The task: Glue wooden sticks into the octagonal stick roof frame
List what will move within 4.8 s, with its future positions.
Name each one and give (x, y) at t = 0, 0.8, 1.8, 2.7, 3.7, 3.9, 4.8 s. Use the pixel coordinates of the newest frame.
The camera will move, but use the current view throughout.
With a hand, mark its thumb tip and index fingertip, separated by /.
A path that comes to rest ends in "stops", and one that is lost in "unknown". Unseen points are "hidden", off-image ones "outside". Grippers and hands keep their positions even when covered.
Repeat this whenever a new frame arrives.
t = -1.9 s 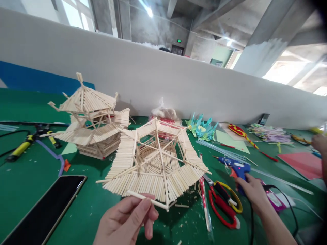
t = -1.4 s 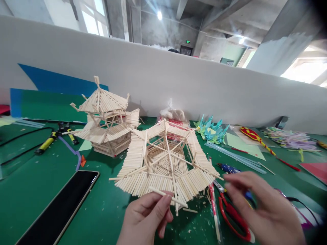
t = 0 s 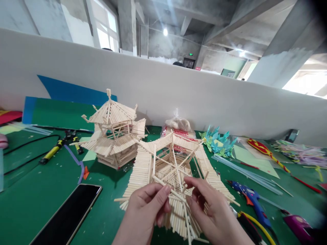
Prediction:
short wooden stick: (169, 189) (170, 188) (170, 184) (171, 180) stops
left hand: (174, 186)/(170, 207) (175, 185)/(171, 203) (174, 184)/(175, 190) (173, 181)/(174, 183) (176, 181)/(176, 185) (176, 182)/(176, 182) (175, 180)/(177, 184)
right hand: (192, 198)/(183, 183) (189, 197)/(181, 185) (189, 190)/(181, 187) stops

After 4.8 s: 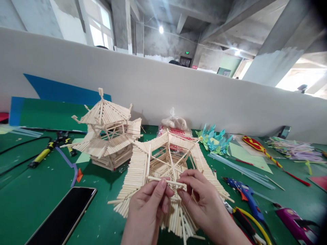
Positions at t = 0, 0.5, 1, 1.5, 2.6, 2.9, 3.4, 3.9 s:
right hand: (183, 192)/(175, 185) (183, 192)/(175, 186) (183, 189)/(175, 190) (183, 189)/(174, 191) (183, 189)/(175, 193) (183, 189)/(176, 194) (184, 189)/(177, 196) (183, 191)/(175, 192)

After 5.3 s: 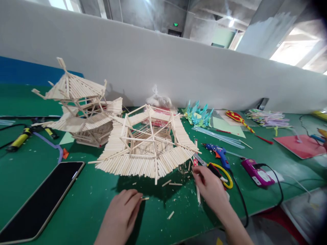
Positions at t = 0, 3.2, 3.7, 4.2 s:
short wooden stick: hidden (201, 125) (180, 136) (163, 140)
chopsticks in red wrapper: hidden hidden (188, 188) (180, 186)
right hand: (196, 176)/(192, 172) (197, 128)/(196, 130) (188, 140)/(181, 139) (178, 137)/(172, 139)

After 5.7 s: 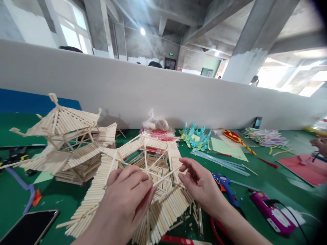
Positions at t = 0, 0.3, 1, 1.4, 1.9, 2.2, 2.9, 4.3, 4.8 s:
short wooden stick: hidden hidden (130, 186) (129, 185) (119, 177) (122, 178) stops
short wooden stick: (168, 176) (176, 188) (36, 215) (37, 208) (71, 207) (97, 207) (141, 206) (151, 188) (158, 185)
wooden stick pavilion with open roof frame: (146, 180) (146, 180) (145, 187) stops
left hand: (153, 189)/(154, 192) (150, 199)/(161, 196) (45, 241)/(58, 244) (53, 219)/(56, 231) unknown
right hand: (181, 176)/(178, 162) (190, 172)/(189, 162) (194, 183)/(184, 181) (195, 192)/(187, 184) (193, 217)/(186, 201) (222, 199)/(218, 185) (169, 199)/(158, 195) (176, 188)/(166, 182) (174, 188)/(165, 182)

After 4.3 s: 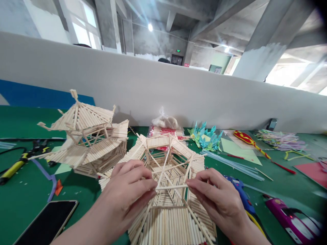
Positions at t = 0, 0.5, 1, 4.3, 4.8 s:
short wooden stick: (171, 187) (179, 186) (185, 184) hidden outside
left hand: (152, 187)/(159, 192) (168, 186)/(173, 185) (182, 185)/(185, 188) unknown
right hand: (196, 190)/(186, 183) (195, 189)/(185, 182) (194, 189)/(186, 181) outside unknown

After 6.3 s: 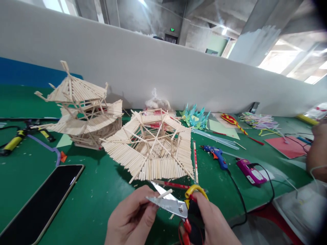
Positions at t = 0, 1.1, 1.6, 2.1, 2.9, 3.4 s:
short wooden stick: (163, 195) (170, 204) (171, 205) (172, 201) (169, 196) hidden
red and yellow scissors: (183, 210) (186, 213) (186, 213) (186, 210) (182, 212) (175, 232)
left hand: (155, 206)/(162, 202) (170, 210)/(165, 217) (171, 208)/(168, 217) (170, 206)/(168, 213) (166, 202)/(167, 210) unknown
right hand: (188, 231)/(185, 197) (191, 225)/(183, 200) (193, 221)/(184, 198) (189, 225)/(183, 197) (186, 232)/(182, 204) outside/(175, 232)

